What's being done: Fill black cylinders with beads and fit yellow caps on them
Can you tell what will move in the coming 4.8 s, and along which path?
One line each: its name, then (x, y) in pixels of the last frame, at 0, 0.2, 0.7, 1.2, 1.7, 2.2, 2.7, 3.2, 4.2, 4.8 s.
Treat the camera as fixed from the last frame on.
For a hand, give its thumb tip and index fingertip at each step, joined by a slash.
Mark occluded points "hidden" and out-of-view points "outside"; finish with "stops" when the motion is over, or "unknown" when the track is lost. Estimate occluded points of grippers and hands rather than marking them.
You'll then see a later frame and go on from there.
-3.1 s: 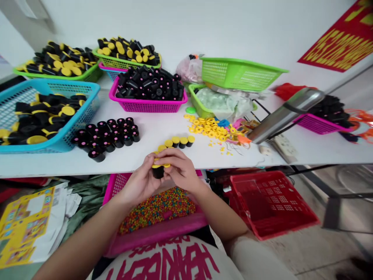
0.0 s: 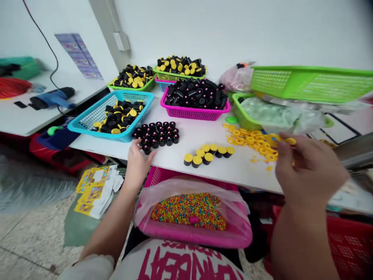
black cylinder: (140, 146) (142, 144) (195, 161) (195, 167) (196, 178) (195, 174) (190, 170) (185, 161) hidden hidden
yellow cap: (279, 140) (233, 153) (205, 160) (198, 162) (193, 172) (196, 169) (194, 168) (185, 157) hidden (188, 155)
black cylinder: hidden hidden hidden hidden hidden hidden hidden hidden (195, 154) (196, 180)
yellow cap: hidden hidden hidden hidden hidden hidden hidden hidden (208, 149) (199, 170)
left hand: (153, 151)/(141, 138) (154, 152)/(142, 139) (207, 168)/(207, 150) (195, 160)/(199, 150) (195, 160)/(200, 156) (192, 166)/(193, 156) (194, 175)/(195, 160) (189, 162)/(182, 143) (197, 160)/(194, 150) (198, 167)/(196, 159)
right hand: (280, 144)/(279, 134) (236, 156)/(230, 146) (218, 170)/(211, 164) (207, 173)/(199, 167) (201, 179)/(192, 168) (198, 176)/(197, 166) (198, 173)/(192, 159) (233, 140)/(227, 137) (216, 153)/(218, 148) (209, 184)/(205, 177)

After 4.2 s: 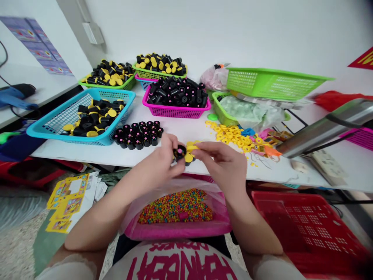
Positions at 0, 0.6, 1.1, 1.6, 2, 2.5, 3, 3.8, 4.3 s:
black cylinder: (180, 152) (182, 176) (180, 174) (180, 175) (180, 176) (184, 181) (176, 168) (169, 158) (168, 157)
yellow cap: (191, 147) (184, 167) (182, 166) (184, 167) (181, 168) (184, 173) (186, 183) (169, 153) (168, 152)
left hand: (181, 158)/(178, 148) (183, 165)/(181, 158) (178, 163)/(175, 160) unknown
right hand: (198, 150)/(200, 145) (194, 180)/(189, 174) (185, 179)/(185, 167) (192, 176)/(190, 173) (180, 188)/(181, 172) (188, 186)/(184, 171) (183, 194)/(170, 174) (222, 141)/(224, 137) (246, 137)/(242, 140)

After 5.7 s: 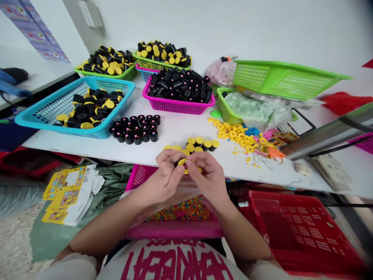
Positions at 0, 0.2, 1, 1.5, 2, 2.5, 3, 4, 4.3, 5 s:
black cylinder: (181, 168) (180, 167) (183, 170) (183, 172) (180, 173) (185, 184) (179, 187) (177, 147) stops
yellow cap: (183, 164) (182, 163) (185, 162) (185, 162) (180, 166) (184, 175) (184, 185) (178, 141) stops
yellow cap: hidden hidden hidden hidden hidden hidden hidden hidden (239, 126) (224, 128)
left hand: (182, 168)/(182, 157) (182, 165)/(183, 157) (182, 155)/(189, 156) (178, 156)/(186, 151) (181, 159)/(181, 153) (184, 165)/(186, 158) (185, 192)/(191, 181) (179, 150)/(176, 132) (159, 138)/(159, 129) (184, 157)/(179, 146)
right hand: (187, 163)/(188, 160) (188, 161)/(188, 158) (186, 169)/(184, 161) (196, 165)/(188, 163) (181, 179)/(179, 165) (190, 182)/(183, 169) (184, 189)/(172, 172) (225, 134)/(220, 127) (236, 127)/(235, 119) (226, 138)/(227, 130)

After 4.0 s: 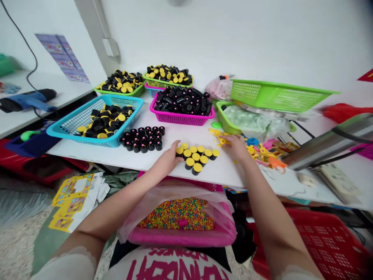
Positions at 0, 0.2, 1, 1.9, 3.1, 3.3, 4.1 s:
black cylinder: hidden hidden (179, 160) (183, 181) (183, 178) (183, 178) (178, 162)
yellow cap: hidden (237, 137) (221, 138) (185, 175) (192, 189) (185, 175) (179, 157)
left hand: (181, 158)/(179, 141) (163, 147)/(163, 139) (185, 164)/(180, 154) (180, 164)/(184, 159) (186, 189)/(191, 201) (182, 178)/(184, 177) (172, 159)/(167, 142)
right hand: (225, 143)/(220, 137) (234, 138)/(233, 130) (221, 147)/(223, 140) (180, 189)/(182, 169) (186, 195)/(176, 174) (195, 178)/(190, 154) (234, 150)/(234, 146)

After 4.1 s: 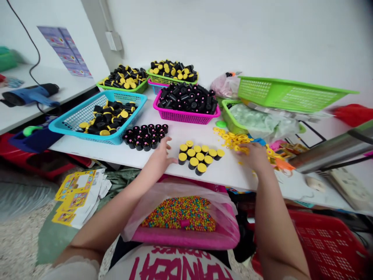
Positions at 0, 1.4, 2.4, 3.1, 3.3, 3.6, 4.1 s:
black cylinder: hidden (187, 170) hidden (181, 185) (177, 171) (175, 165) (177, 164)
yellow cap: (244, 149) (189, 165) (190, 189) (191, 185) (179, 167) (176, 160) (178, 159)
left hand: (175, 158)/(170, 141) (185, 166)/(184, 156) unknown
right hand: (239, 150)/(240, 146) (193, 178)/(191, 168) (196, 203)/(188, 164) (186, 189)/(188, 173) (207, 155)/(206, 149) (228, 144)/(223, 143) (241, 138)/(239, 136)

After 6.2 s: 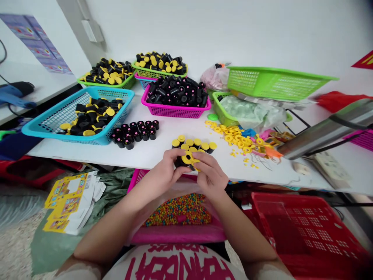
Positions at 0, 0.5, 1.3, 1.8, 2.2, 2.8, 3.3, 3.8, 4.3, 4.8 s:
black cylinder: (180, 162) (182, 169) (181, 182) (177, 175) (169, 168) (161, 163) hidden hidden hidden hidden
yellow cap: (188, 157) (183, 164) (178, 176) (179, 171) (182, 181) (161, 158) hidden hidden hidden hidden
black cylinder: hidden hidden hidden hidden hidden hidden hidden (133, 145) (176, 163) (179, 166)
yellow cap: hidden hidden hidden hidden hidden hidden hidden (227, 136) (182, 163) (181, 164)
left hand: (187, 168)/(182, 152) (182, 167)/(181, 156) (178, 164)/(180, 160) (174, 177)/(178, 163) (184, 186)/(190, 180) (166, 162)/(158, 145) (147, 148)/(142, 138) (139, 147)/(135, 143) (184, 172)/(179, 159) (183, 172)/(188, 167)
right hand: (201, 168)/(192, 167) (193, 177)/(185, 178) (188, 182)/(178, 171) (186, 179)/(182, 172) (179, 184)/(173, 171) (226, 140)/(231, 136) (226, 139)/(227, 138) (226, 134)/(227, 133) (183, 160)/(178, 156) (184, 163)/(182, 160)

